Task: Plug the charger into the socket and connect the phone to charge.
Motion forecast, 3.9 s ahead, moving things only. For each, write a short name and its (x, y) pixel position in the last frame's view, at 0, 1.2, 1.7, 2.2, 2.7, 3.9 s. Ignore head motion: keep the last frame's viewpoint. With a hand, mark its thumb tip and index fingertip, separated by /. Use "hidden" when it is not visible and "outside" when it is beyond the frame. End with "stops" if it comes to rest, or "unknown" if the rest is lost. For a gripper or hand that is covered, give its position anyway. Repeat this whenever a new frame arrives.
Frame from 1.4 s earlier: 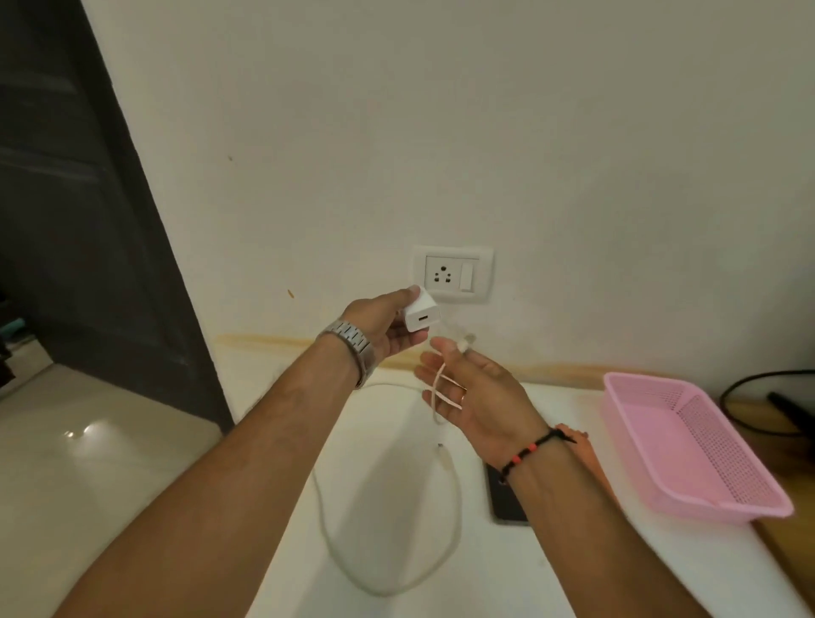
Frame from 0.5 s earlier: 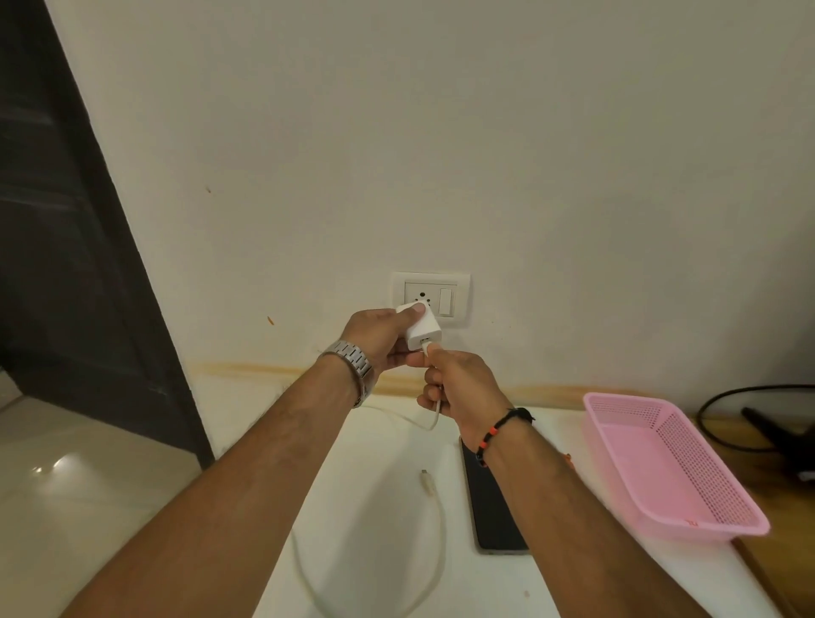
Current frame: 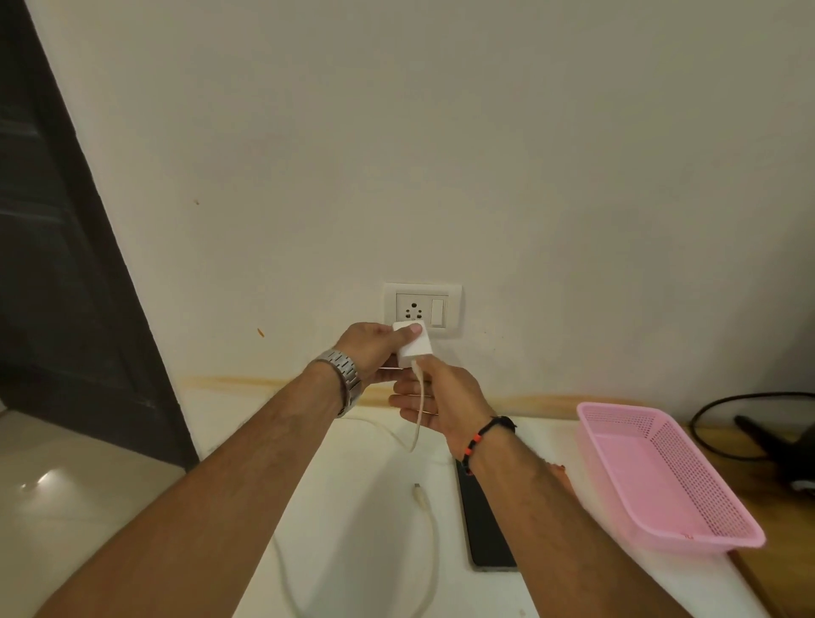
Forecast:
white charger adapter: (414, 344) (412, 334) (413, 327) stops
white charging cable: (276, 550) (280, 556) (287, 589) (295, 608) outside outside
black smartphone: (483, 525) (483, 525) (483, 525) (483, 525) (483, 525) (540, 474)
left hand: (418, 328)/(410, 344) (405, 331)/(402, 337) (405, 318)/(400, 326) (365, 409)/(367, 425) (403, 469)/(407, 479) (478, 426)/(471, 433)
right hand: (417, 361)/(400, 371) (420, 337)/(420, 339) (420, 324)/(423, 327) (426, 482)/(436, 490) (449, 483)/(453, 495) (526, 492)/(527, 503)

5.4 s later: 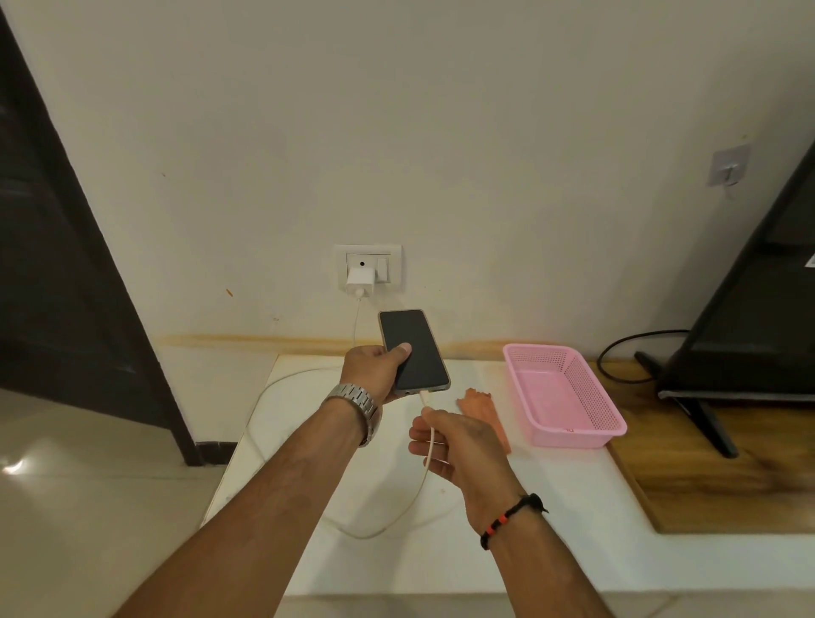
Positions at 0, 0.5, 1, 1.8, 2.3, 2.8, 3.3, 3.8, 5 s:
white charging cable: (334, 525) (332, 530) (304, 543) (237, 466) stops
black smartphone: (415, 350) (411, 362) (405, 368) (412, 418) (412, 424) (411, 425) (401, 424) stops
left hand: (407, 346)/(405, 358) (405, 358)/(403, 369) (402, 363)/(400, 376) (400, 420)/(390, 426) (402, 422)/(391, 427) (402, 421)/(386, 435) (326, 313)/(328, 333) (346, 274)/(345, 302) (341, 265)/(345, 294)
right hand: (426, 411)/(415, 422) (424, 421)/(414, 430) (431, 401)/(436, 417) (434, 436)/(428, 435) (435, 434)/(433, 444) (430, 436)/(434, 436) (390, 349)/(390, 352) (360, 293)/(362, 302) (369, 284)/(370, 310)

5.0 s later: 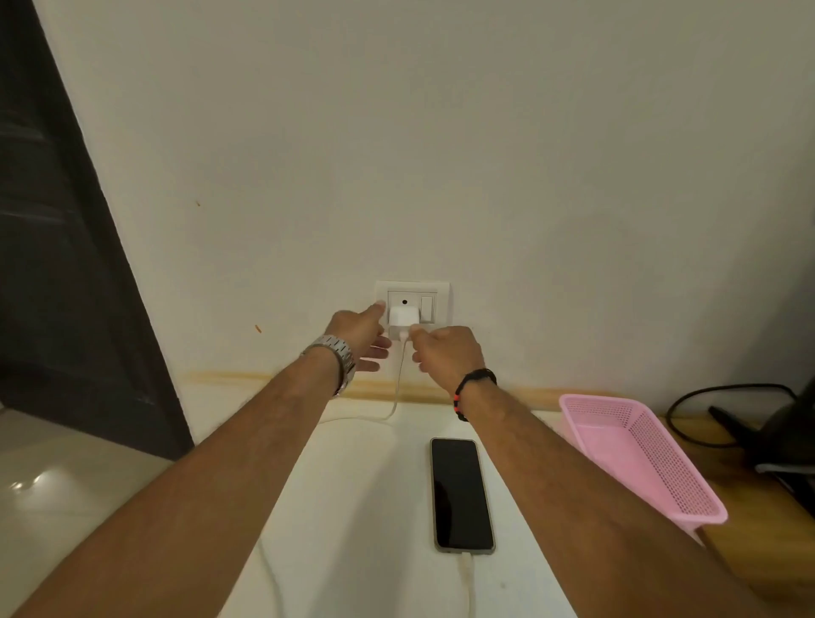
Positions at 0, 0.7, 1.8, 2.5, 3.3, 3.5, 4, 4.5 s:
white charging cable: (266, 558) (266, 558) (266, 558) (266, 558) (266, 563) (279, 525) (293, 510) (306, 525)
left hand: (384, 304)/(386, 335) (352, 353)/(363, 299) (357, 368)/(363, 346) (355, 433)/(356, 437) (279, 437)/(280, 447) (281, 407)/(281, 415) (289, 425)/(285, 433) (274, 445)/(279, 455)
right hand: (416, 327)/(416, 356) (453, 368)/(423, 321) (484, 383)/(464, 380) (499, 493)/(499, 505) (383, 419)/(387, 410) (387, 400)/(381, 394) (395, 410)/(391, 397) outside

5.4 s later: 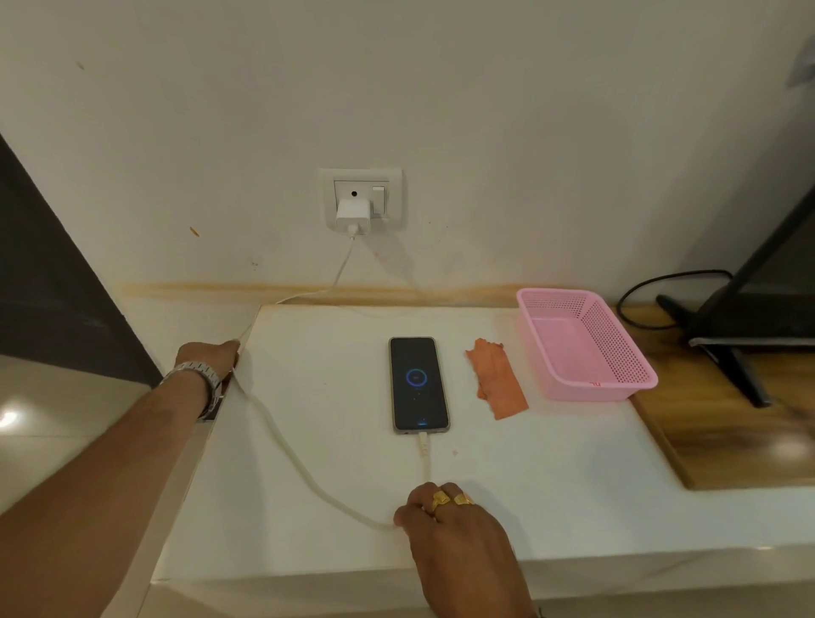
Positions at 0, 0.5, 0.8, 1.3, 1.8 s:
white charging cable: (265, 414) (255, 433) (309, 511) stops
left hand: (237, 345)/(228, 366) (247, 315)/(224, 312) (349, 322)/(346, 338) (459, 317)/(452, 315) (484, 346)/(485, 344)
right hand: (425, 590)/(398, 550) (418, 601)/(391, 544) (460, 460)/(457, 447) (532, 403)/(535, 401) (515, 401)/(517, 398)

